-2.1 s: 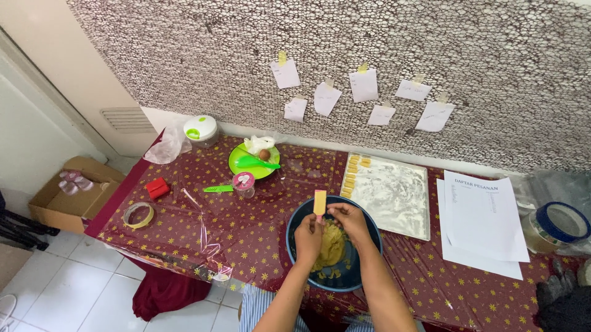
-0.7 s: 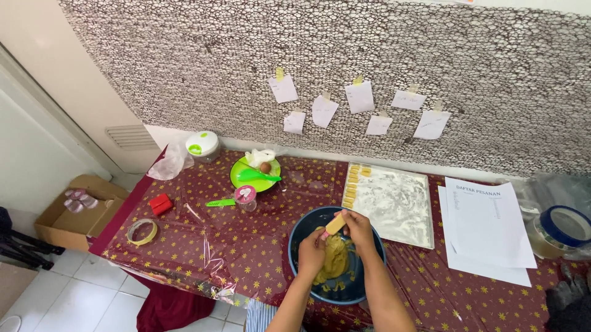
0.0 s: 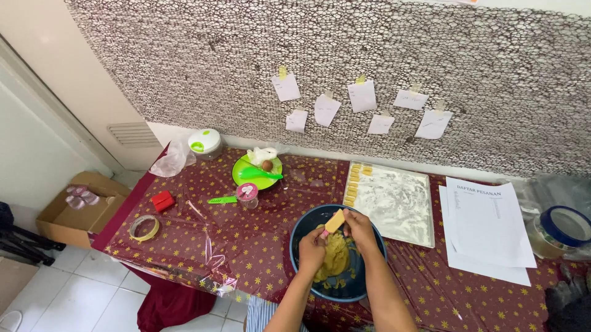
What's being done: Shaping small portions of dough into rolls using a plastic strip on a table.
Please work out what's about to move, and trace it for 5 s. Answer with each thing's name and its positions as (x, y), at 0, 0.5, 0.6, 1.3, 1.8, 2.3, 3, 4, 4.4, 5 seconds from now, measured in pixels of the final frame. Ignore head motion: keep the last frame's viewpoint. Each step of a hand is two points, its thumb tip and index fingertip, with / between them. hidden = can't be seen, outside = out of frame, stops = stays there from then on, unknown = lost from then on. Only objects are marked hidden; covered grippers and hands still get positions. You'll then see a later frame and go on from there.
pink ridged plastic paddle: (332, 224) (329, 220) (329, 219) (323, 216) (319, 216) (324, 217) (327, 217) (328, 218) (328, 218) (332, 222)
small yellow dough roll: (334, 221) (330, 216) (329, 216) (324, 213) (319, 212) (325, 213) (327, 213) (330, 213) (329, 213) (334, 218)
left hand: (324, 233)/(327, 228) (322, 230)/(328, 225) (322, 230)/(328, 226) (317, 231)/(317, 222) (315, 231)/(313, 222) (320, 232)/(320, 223) (323, 233)/(322, 222) (324, 234)/(322, 224) stops
right hand: (344, 208)/(334, 215) (337, 215)/(331, 212) (337, 215)/(332, 210) (340, 220)/(336, 221) (333, 238)/(335, 232) (321, 224)/(335, 200) (323, 224)/(341, 198) (328, 218)/(343, 197) (324, 223)/(340, 197) (344, 208)/(338, 207)

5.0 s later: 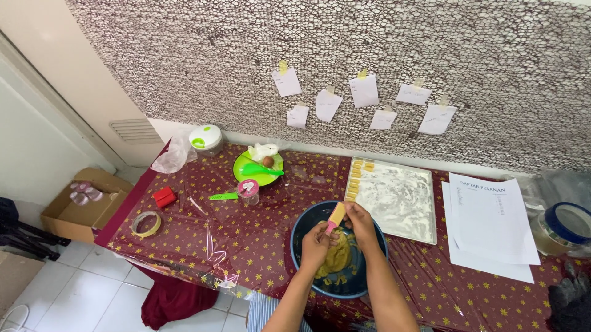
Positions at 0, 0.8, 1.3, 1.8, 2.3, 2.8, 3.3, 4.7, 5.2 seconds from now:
pink ridged plastic paddle: (335, 218) (338, 220) (337, 220) (338, 219) (339, 220) (340, 221) (337, 222) (333, 218) (321, 212)
small yellow dough roll: (337, 214) (340, 216) (340, 216) (341, 214) (342, 215) (342, 216) (340, 218) (335, 214) (322, 208)
left hand: (328, 233)/(329, 222) (329, 235)/(331, 223) (328, 235)/(329, 223) (329, 234)/(329, 223) (334, 235)/(334, 223) (331, 234)/(332, 224) (325, 234)/(328, 224) (322, 229)/(325, 223) (315, 228)/(315, 220)
right hand: (347, 203)/(341, 203) (348, 205)/(344, 205) (342, 207)/(340, 205) (340, 210)/(339, 208) (353, 204)/(343, 211) (350, 205)/(345, 207) (349, 205)/(344, 209) (345, 212)/(346, 204) (336, 220)/(333, 214)

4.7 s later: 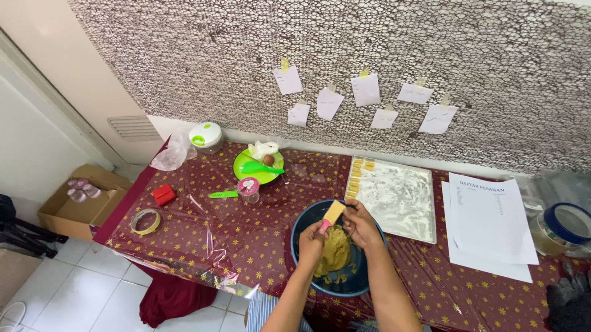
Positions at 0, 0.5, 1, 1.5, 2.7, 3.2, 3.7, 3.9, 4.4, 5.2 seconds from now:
pink ridged plastic paddle: (331, 217) (320, 211) (321, 213) (326, 216) stops
small yellow dough roll: (333, 212) (321, 206) (323, 207) (328, 209) stops
right hand: (344, 210)/(345, 203) (335, 219)/(331, 212) (322, 217)/(341, 193) (322, 217)/(346, 189) (329, 212)/(353, 189) (322, 219)/(341, 196) (331, 210)/(351, 192) (335, 207)/(354, 189) (342, 206)/(347, 199) (329, 211)/(333, 208)

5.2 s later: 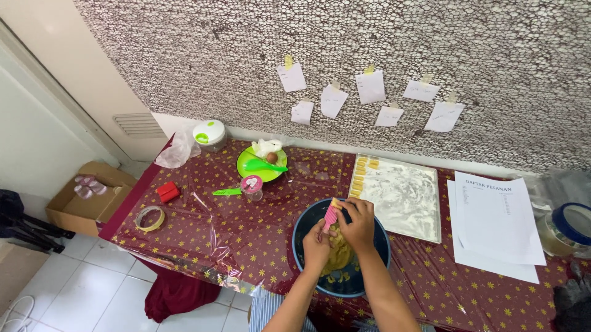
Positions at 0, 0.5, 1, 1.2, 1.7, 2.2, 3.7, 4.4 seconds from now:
pink ridged plastic paddle: (331, 214) (334, 215) (334, 215) (334, 214) (338, 215) (340, 214) (338, 209) (336, 201)
small yellow dough roll: (336, 203) (340, 203) (339, 201) (340, 200) (345, 200) (351, 199) (358, 192) (369, 176)
left hand: (326, 230)/(324, 219) (327, 232)/(327, 219) (327, 231)/(327, 219) (327, 231)/(328, 220) (329, 232)/(328, 221) (329, 233)/(329, 222) (329, 225)/(331, 216) (326, 217)/(327, 205)
right hand: (334, 208)/(338, 205) (341, 204)/(342, 197) (338, 207)/(340, 200) (340, 206)/(342, 197) (350, 203)/(344, 194) (357, 201)/(352, 195) (362, 194)/(359, 188) (371, 179)/(371, 170)

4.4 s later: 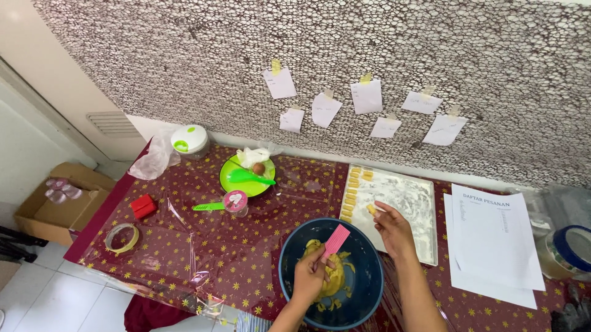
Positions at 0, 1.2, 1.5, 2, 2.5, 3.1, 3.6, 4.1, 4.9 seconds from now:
pink ridged plastic paddle: (337, 240) (350, 248) (351, 250) (351, 253) (350, 252) (350, 253) (347, 250) (313, 231) (293, 205)
small yellow dough roll: (373, 209) (370, 176) (370, 179) (370, 180) (362, 185) stops
left hand: (326, 258)/(327, 243) (335, 261)/(338, 254) (336, 262)/(343, 255) (336, 265)/(341, 256) (335, 265)/(341, 256) (336, 265)/(343, 256) (333, 263)/(338, 255) (307, 251)/(311, 242) (291, 220)/(290, 215)
right hand: (376, 214)/(376, 203) (374, 180)/(373, 176) (375, 183)/(372, 179) (376, 183)/(373, 179) (378, 183)/(377, 176) (378, 184)/(376, 177) (383, 185)/(381, 177) (378, 200)/(374, 195) (315, 246)/(312, 246)

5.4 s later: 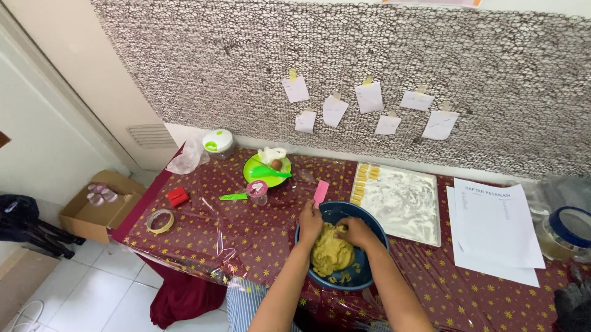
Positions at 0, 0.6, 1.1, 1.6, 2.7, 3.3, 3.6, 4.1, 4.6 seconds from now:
small yellow dough lump: hidden hidden hidden (346, 222) (347, 219) (352, 210) (354, 218) (345, 223) (350, 220)
right hand: (335, 233)/(336, 227) (340, 226)/(340, 220) (334, 240)/(339, 224) (346, 222)/(343, 220) (348, 223)/(344, 219) (358, 205)/(352, 204) (354, 206)/(352, 211) (342, 221)/(340, 221) (343, 223)/(343, 221)

